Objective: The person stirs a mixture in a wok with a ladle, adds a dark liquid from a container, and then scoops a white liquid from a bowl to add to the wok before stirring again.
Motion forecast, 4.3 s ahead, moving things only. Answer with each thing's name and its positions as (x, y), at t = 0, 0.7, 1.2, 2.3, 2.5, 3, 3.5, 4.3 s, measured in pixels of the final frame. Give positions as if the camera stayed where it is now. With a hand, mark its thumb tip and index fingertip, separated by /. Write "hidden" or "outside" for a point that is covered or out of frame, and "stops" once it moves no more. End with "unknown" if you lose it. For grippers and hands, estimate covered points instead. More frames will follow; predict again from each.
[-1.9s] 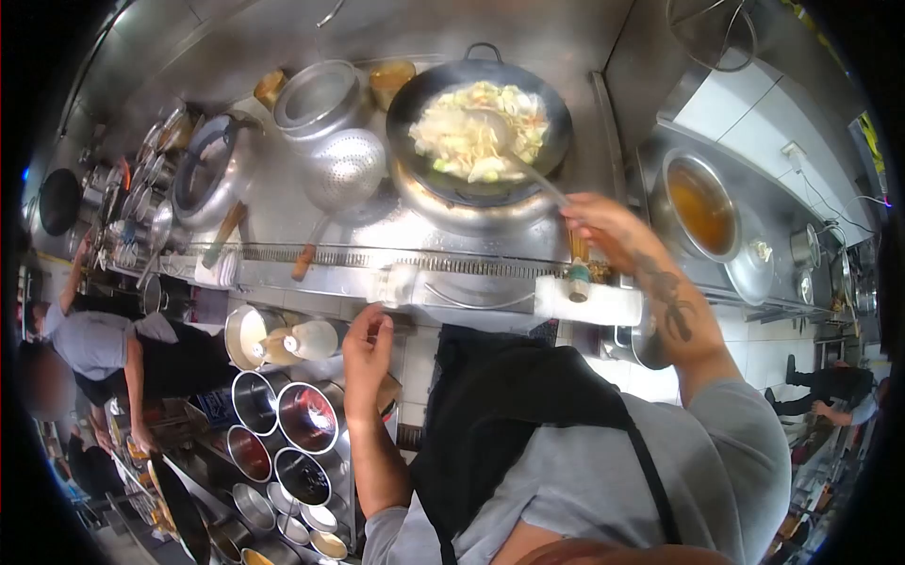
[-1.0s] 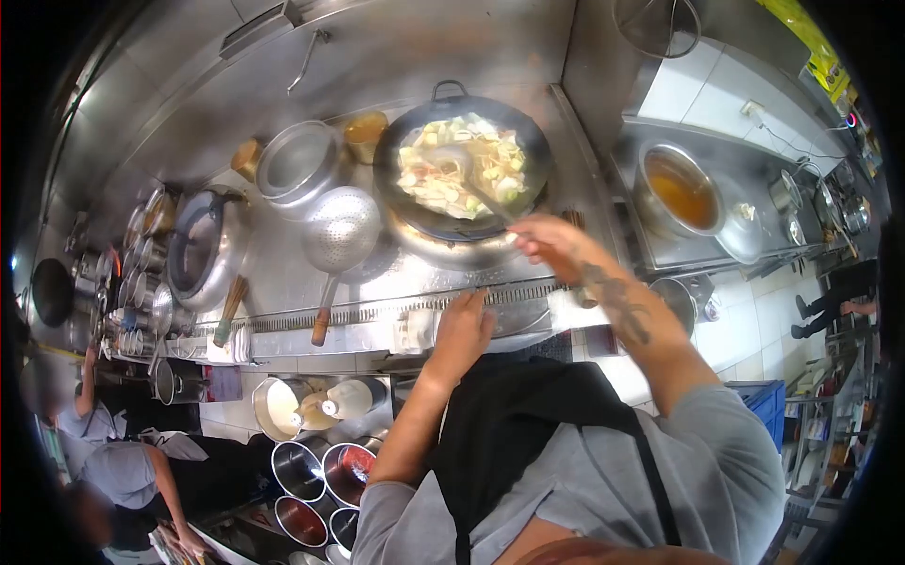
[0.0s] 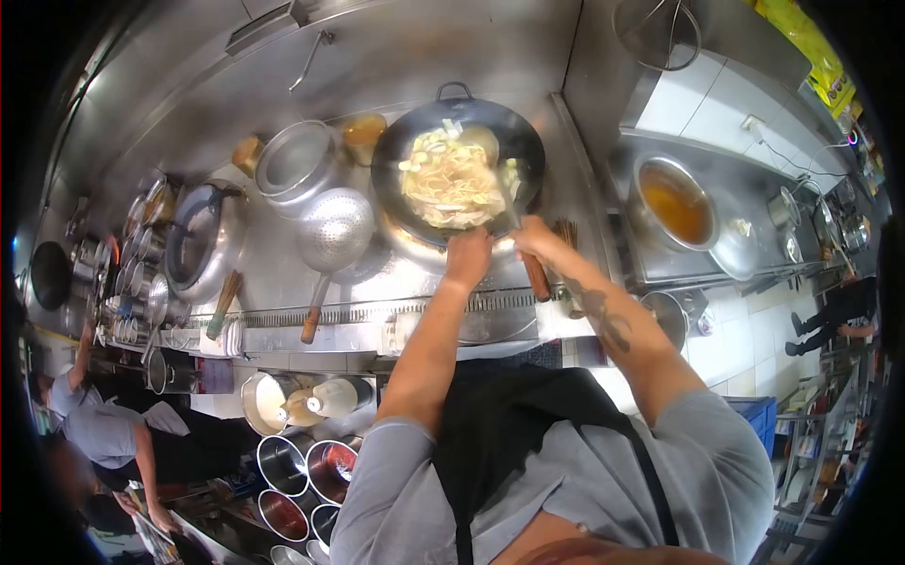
long metal ladle with wooden handle: (509, 206) (525, 184) (509, 154) (537, 179) (541, 203) (568, 193) (477, 214) (302, 478)
left hand: (492, 237)/(485, 239) (491, 241)/(484, 243) (496, 236)/(489, 239) (495, 238)/(488, 240) (496, 237)/(489, 241) (495, 238)/(489, 236) (470, 385)/(468, 382) (448, 523)/(452, 526)
right hand: (512, 233)/(510, 237) (543, 228)/(538, 224) (529, 187)/(530, 178) (568, 245)/(569, 220) (565, 262)/(570, 241) (593, 255)/(593, 234) (526, 277)/(510, 251) (343, 483)/(325, 470)

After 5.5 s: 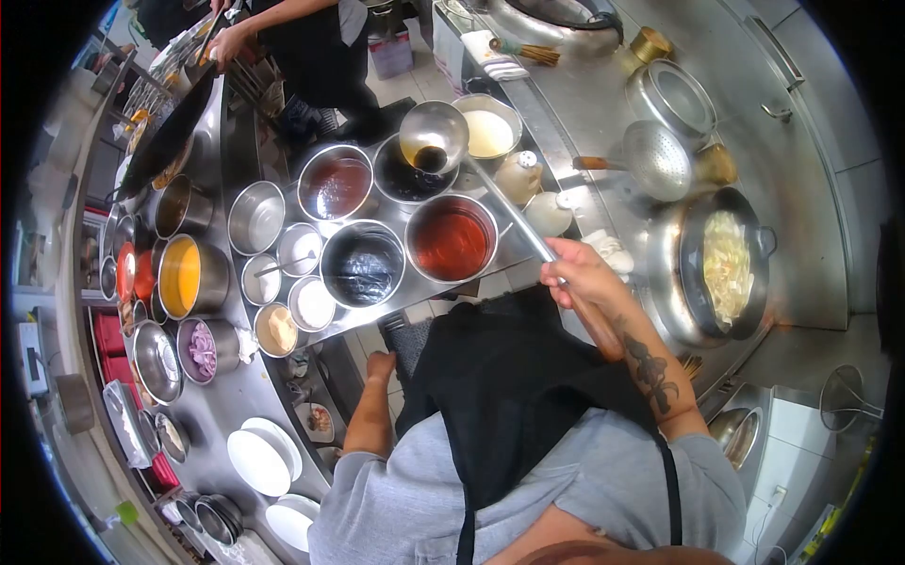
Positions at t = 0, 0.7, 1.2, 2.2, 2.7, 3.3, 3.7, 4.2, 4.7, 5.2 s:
long metal ladle with wooden handle: (512, 212) (546, 207) (743, 269) (632, 209) (491, 214) (487, 207) (494, 202) (502, 207) (515, 209) (598, 201)
left hand: (393, 353)/(387, 360) (400, 353)/(393, 359) (409, 335)/(404, 338) (403, 349)/(397, 355) (389, 362)/(387, 368) (385, 355)/(383, 359) (385, 349)/(384, 353) (387, 350)/(388, 352) (392, 349)/(392, 351) (390, 346)/(386, 344)
right hand: (544, 270)/(529, 249) (584, 263)/(564, 250) (733, 332)/(731, 310) (658, 272)/(638, 250) (518, 266)/(511, 232) (523, 259)/(507, 248) (529, 264)/(512, 245) (534, 272)/(516, 248) (547, 275)/(532, 258) (646, 267)/(614, 249)

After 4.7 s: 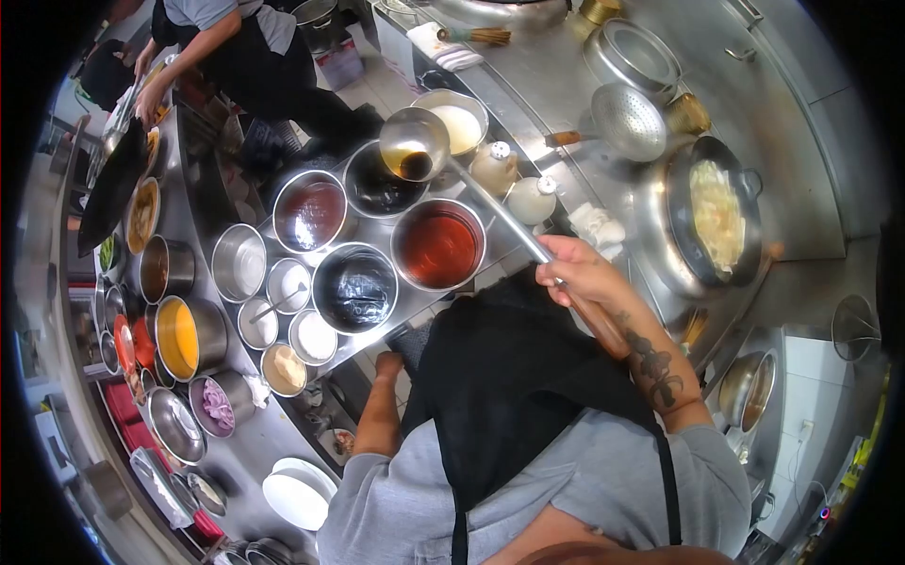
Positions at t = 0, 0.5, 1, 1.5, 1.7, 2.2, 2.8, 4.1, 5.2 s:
long metal ladle with wooden handle: (498, 208) (582, 187) (771, 260) (740, 276) (746, 295) (752, 291) (759, 280) (769, 271) (760, 283)
left hand: (400, 360)/(402, 362) (398, 358)/(394, 357) (437, 343)/(436, 348) (531, 327)/(523, 331) (584, 317)/(572, 320) (712, 299)/(718, 289) (725, 282)/(719, 277) (722, 279)/(717, 272) (720, 277)/(716, 270)
right hand: (542, 271)/(524, 255) (642, 247)/(607, 233) (754, 296)/(759, 276) (729, 294)/(727, 294) (737, 325)/(733, 324) (742, 317)/(737, 315) (749, 301)/(749, 302) (758, 291)/(759, 290) (748, 337)/(757, 318)

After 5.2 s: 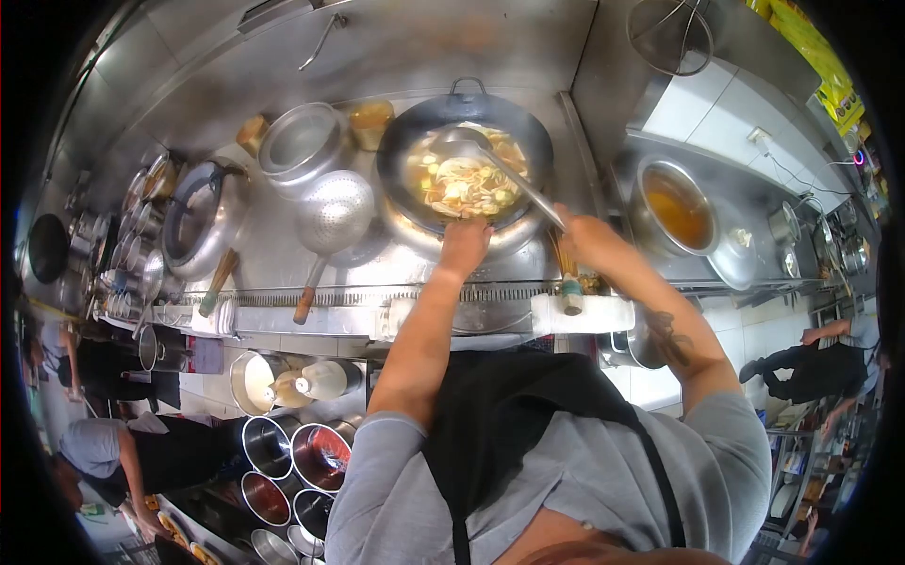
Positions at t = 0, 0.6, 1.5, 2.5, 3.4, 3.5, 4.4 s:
long metal ladle with wooden handle: (520, 185) (514, 198) (515, 205) (531, 192) (530, 209) (531, 200) (534, 194)
right hand: (571, 238)/(562, 208) (551, 235)/(544, 221) (536, 238)/(535, 239) (546, 211)/(547, 213) (545, 267)/(552, 244) (548, 263)/(554, 240) (563, 262)/(566, 241)

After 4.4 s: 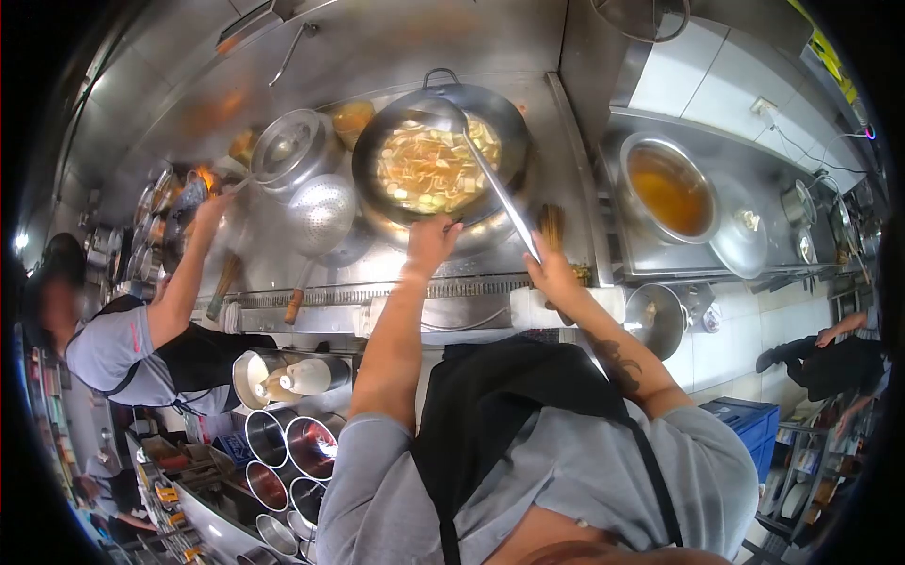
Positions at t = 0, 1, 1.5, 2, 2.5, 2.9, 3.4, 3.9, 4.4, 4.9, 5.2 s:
long metal ladle with wooden handle: (496, 186) (585, 251) (583, 250) (583, 258) stops
left hand: (462, 228)/(450, 227) (466, 225)/(455, 227) (471, 286)/(465, 267) (402, 419)/(400, 424) (433, 375)/(436, 385) (500, 376)/(492, 337) (571, 409)/(563, 364) (525, 431)/(527, 382) (465, 449)/(478, 399) (458, 450)/(466, 404) (467, 445)/(473, 404)
right hand: (528, 258)/(533, 234) (587, 292)/(596, 276) (583, 294)/(591, 280) (596, 421)/(598, 420) (521, 372)/(528, 372) (518, 378)/(494, 364) (579, 405)/(553, 410) (534, 421)/(514, 425) (478, 439)/(465, 443) stops

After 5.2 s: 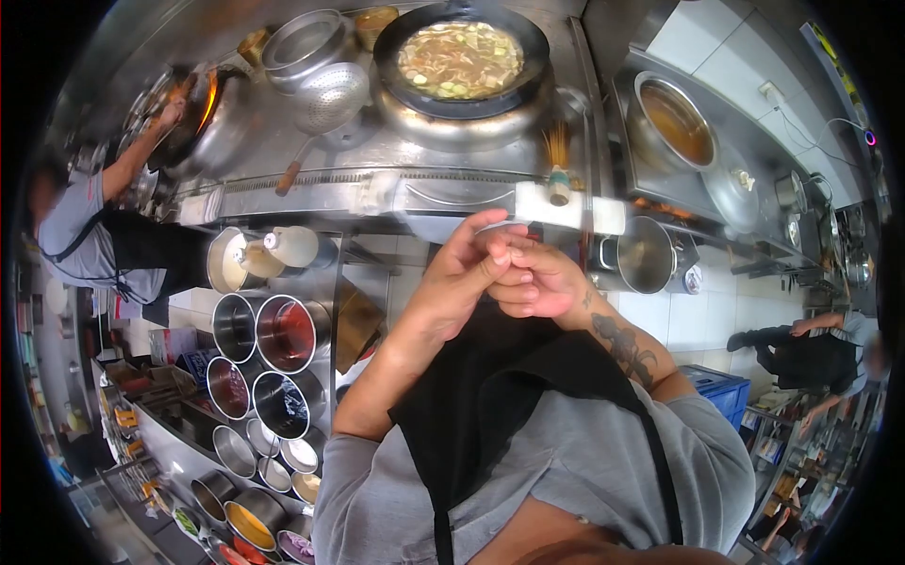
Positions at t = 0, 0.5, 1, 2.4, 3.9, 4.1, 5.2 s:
left hand: (505, 249)/(508, 214) (512, 246)/(503, 207) (512, 250)/(507, 218) (497, 247)/(471, 201) (497, 250)/(506, 219) (500, 251)/(508, 221) (510, 226)/(543, 224)
right hand: (516, 247)/(503, 253) (523, 246)/(502, 246) (522, 250)/(511, 252) (517, 242)/(489, 235) (515, 250)/(499, 250) (515, 250)/(501, 252) (535, 229)/(555, 319)

